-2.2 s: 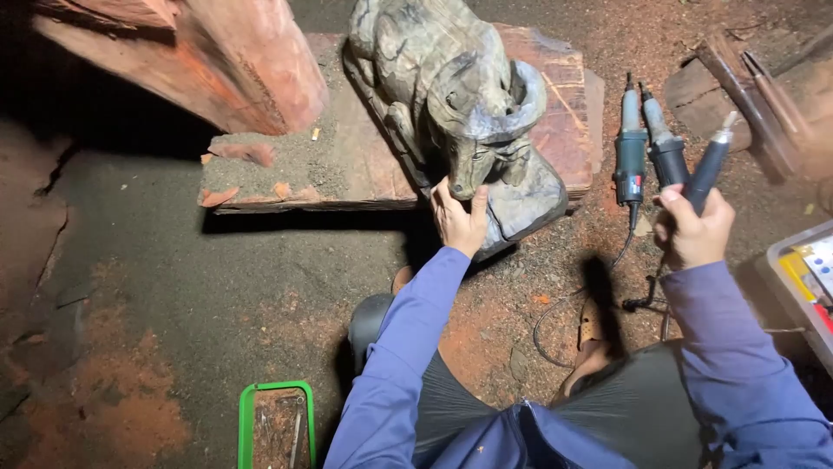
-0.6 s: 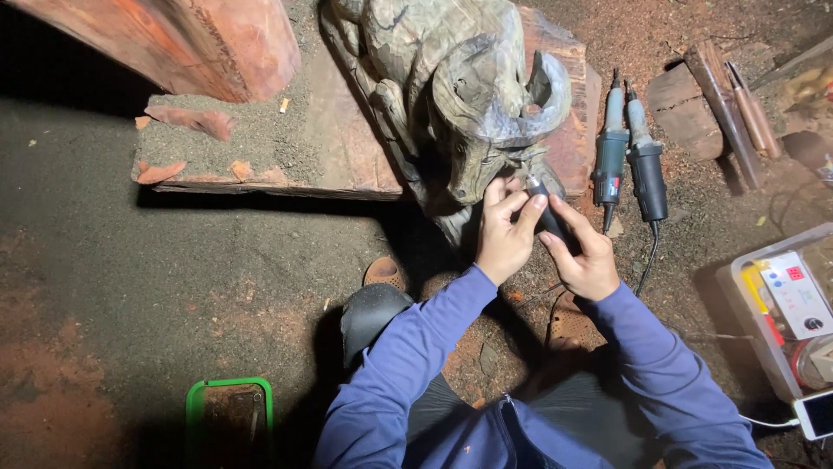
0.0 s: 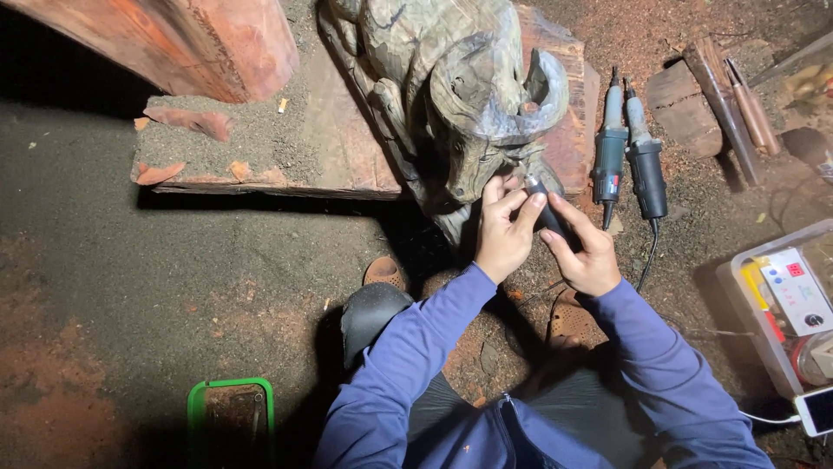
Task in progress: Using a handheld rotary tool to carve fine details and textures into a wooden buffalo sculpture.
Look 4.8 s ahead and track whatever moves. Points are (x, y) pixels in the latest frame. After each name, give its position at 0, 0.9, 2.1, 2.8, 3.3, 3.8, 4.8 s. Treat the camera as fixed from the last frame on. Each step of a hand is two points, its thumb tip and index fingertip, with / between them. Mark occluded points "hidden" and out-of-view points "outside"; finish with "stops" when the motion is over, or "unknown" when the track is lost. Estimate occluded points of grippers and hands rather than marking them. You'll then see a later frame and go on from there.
slim black rotary carving handpiece: (548, 214) (533, 203) (527, 200) (529, 197) (526, 200) (520, 207) (507, 209)
left hand: (538, 197)/(542, 196) (526, 191)/(534, 182) (523, 187)/(530, 174) (527, 184)/(534, 174) (523, 189)/(530, 179) (517, 193)/(525, 189) (506, 189)/(514, 189)
right hand: (545, 232)/(552, 195) (530, 225)/(537, 189) (524, 223)/(527, 185) (528, 222)/(529, 185) (525, 224)/(528, 186) (520, 230)/(519, 191) (506, 232)/(508, 193)

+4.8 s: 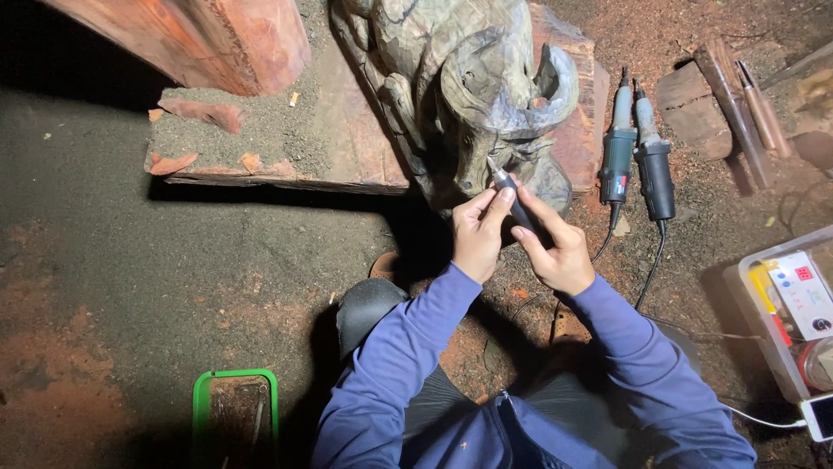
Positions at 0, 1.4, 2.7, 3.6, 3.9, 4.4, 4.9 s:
slim black rotary carving handpiece: (515, 205) (510, 210) (505, 211) (483, 217) (483, 218) (504, 224) (528, 200)
left hand: (515, 185)/(524, 185) (512, 189)/(520, 191) (513, 190)/(521, 197) (488, 208)/(492, 218) (488, 211)/(492, 220) (505, 214)/(509, 228) (519, 201)/(525, 195)
right hand: (514, 227)/(517, 189) (508, 231)/(514, 193) (506, 235)/(516, 196) (479, 245)/(505, 206) (483, 246)/(508, 208) (495, 248)/(520, 210) (533, 225)/(524, 197)

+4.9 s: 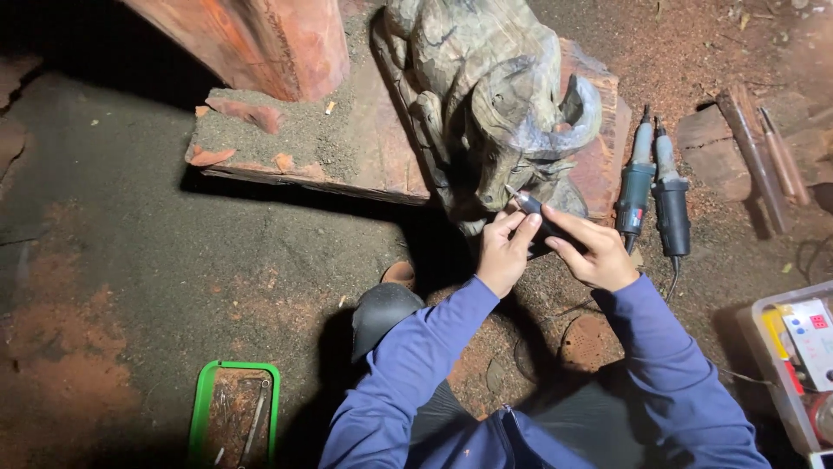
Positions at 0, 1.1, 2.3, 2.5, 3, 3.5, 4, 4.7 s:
slim black rotary carving handpiece: (544, 216) (547, 216) (554, 208) (558, 206) (549, 207) (558, 205) (547, 211) (549, 207)
left hand: (536, 217)/(542, 212) (540, 219)/(546, 210) (548, 207)/(555, 200) (549, 207)/(555, 200) (545, 207)/(552, 204) (554, 206)/(559, 203) (546, 212)/(552, 206) (540, 213)/(548, 217)
right hand: (548, 241)/(541, 212) (557, 235)/(548, 208) (559, 227)/(555, 200) (561, 227)/(558, 199) (555, 228)/(550, 199) (563, 227)/(562, 197) (552, 232)/(548, 204) (567, 227)/(564, 201)

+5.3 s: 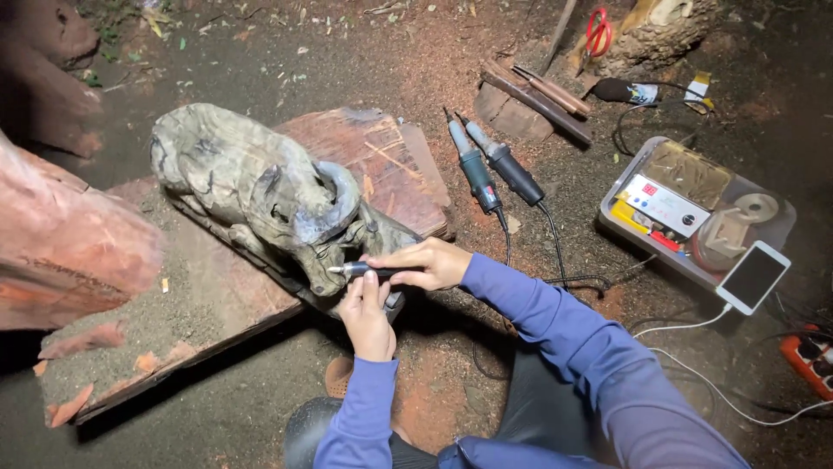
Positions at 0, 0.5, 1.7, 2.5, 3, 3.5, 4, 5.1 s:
slim black rotary carving handpiece: (372, 270) (373, 261) (361, 319) (360, 309) (358, 311) (374, 303) (387, 254) (378, 247)
left hand: (371, 267)/(372, 254) (373, 262)/(377, 257) (354, 313)/(355, 307) (354, 305)/(354, 298) (351, 306)/(352, 301) (365, 302)/(366, 294) (377, 262)/(381, 257) (373, 249)/(372, 241)
right hand: (388, 279)/(366, 264) (385, 275)/(366, 257) (367, 343)/(364, 303) (366, 329)/(366, 290) (364, 330)/(365, 289) (382, 320)/(375, 283) (398, 263)/(388, 249) (389, 257)/(376, 240)

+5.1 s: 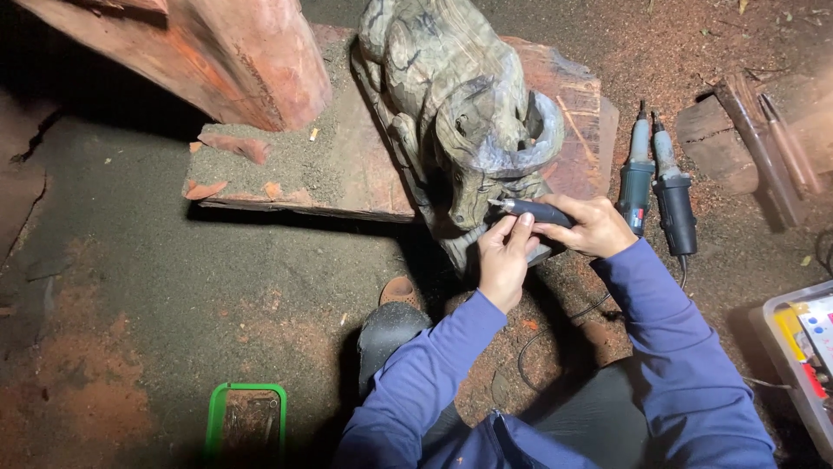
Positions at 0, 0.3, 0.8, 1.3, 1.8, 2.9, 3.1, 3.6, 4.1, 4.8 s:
slim black rotary carving handpiece: (536, 212) (532, 217) (536, 214) (532, 220) (531, 218) (539, 209) (539, 211) (539, 207) (534, 208) (542, 259)
left hand: (534, 212)/(533, 203) (528, 218)/(526, 206) (532, 215)/(530, 204) (526, 221)/(525, 211) (523, 220)/(527, 210) (535, 211)/(537, 202) (535, 214)/(535, 203) (535, 212)/(532, 201) (532, 213)/(525, 201) (533, 255)/(535, 253)
right hand: (538, 228)/(537, 205) (537, 232)/(537, 209) (536, 232)/(537, 208) (534, 237)/(534, 212) (534, 236)/(533, 211) (546, 225)/(544, 202) (546, 227)/(543, 204) (547, 223)/(546, 204) (544, 223)/(543, 204) (534, 276)/(538, 259)

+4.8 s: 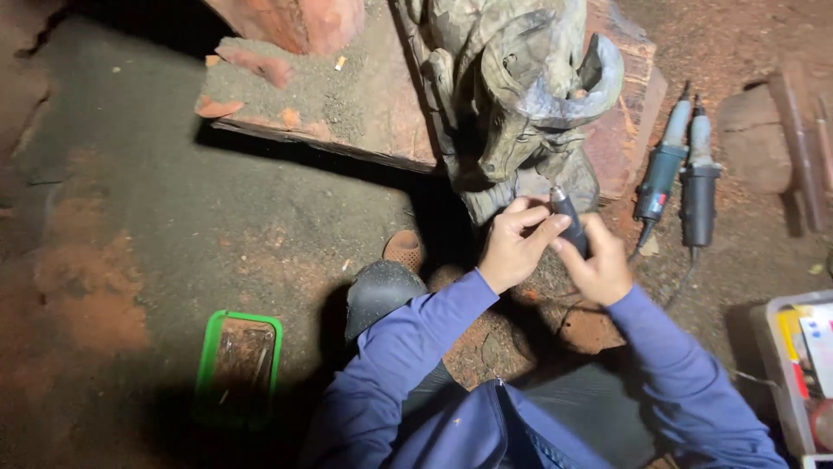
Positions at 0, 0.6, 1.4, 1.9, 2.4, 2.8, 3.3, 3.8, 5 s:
slim black rotary carving handpiece: (569, 223) (602, 252) (696, 235) (647, 259) (609, 232) (613, 224) (629, 223) (608, 223) (601, 249)
wooden buffalo sculpture: (505, 63) (502, 67) (535, 82) (540, 77) stops
left hand: (563, 216)/(565, 214) (467, 119)/(496, 138) (573, 200)/(587, 172) (565, 257)/(575, 249) (601, 221)/(610, 218) (610, 211)/(612, 214) (657, 210)/(657, 223) (608, 210)/(608, 217) (613, 233)/(618, 237)
right hand: (555, 240)/(562, 224) (561, 254)/(572, 259) (649, 239)/(661, 225) (609, 275)/(676, 247) (589, 258)/(635, 223) (605, 248)/(638, 210) (595, 244)/(635, 211) (594, 241)/(633, 210) (580, 262)/(627, 231)

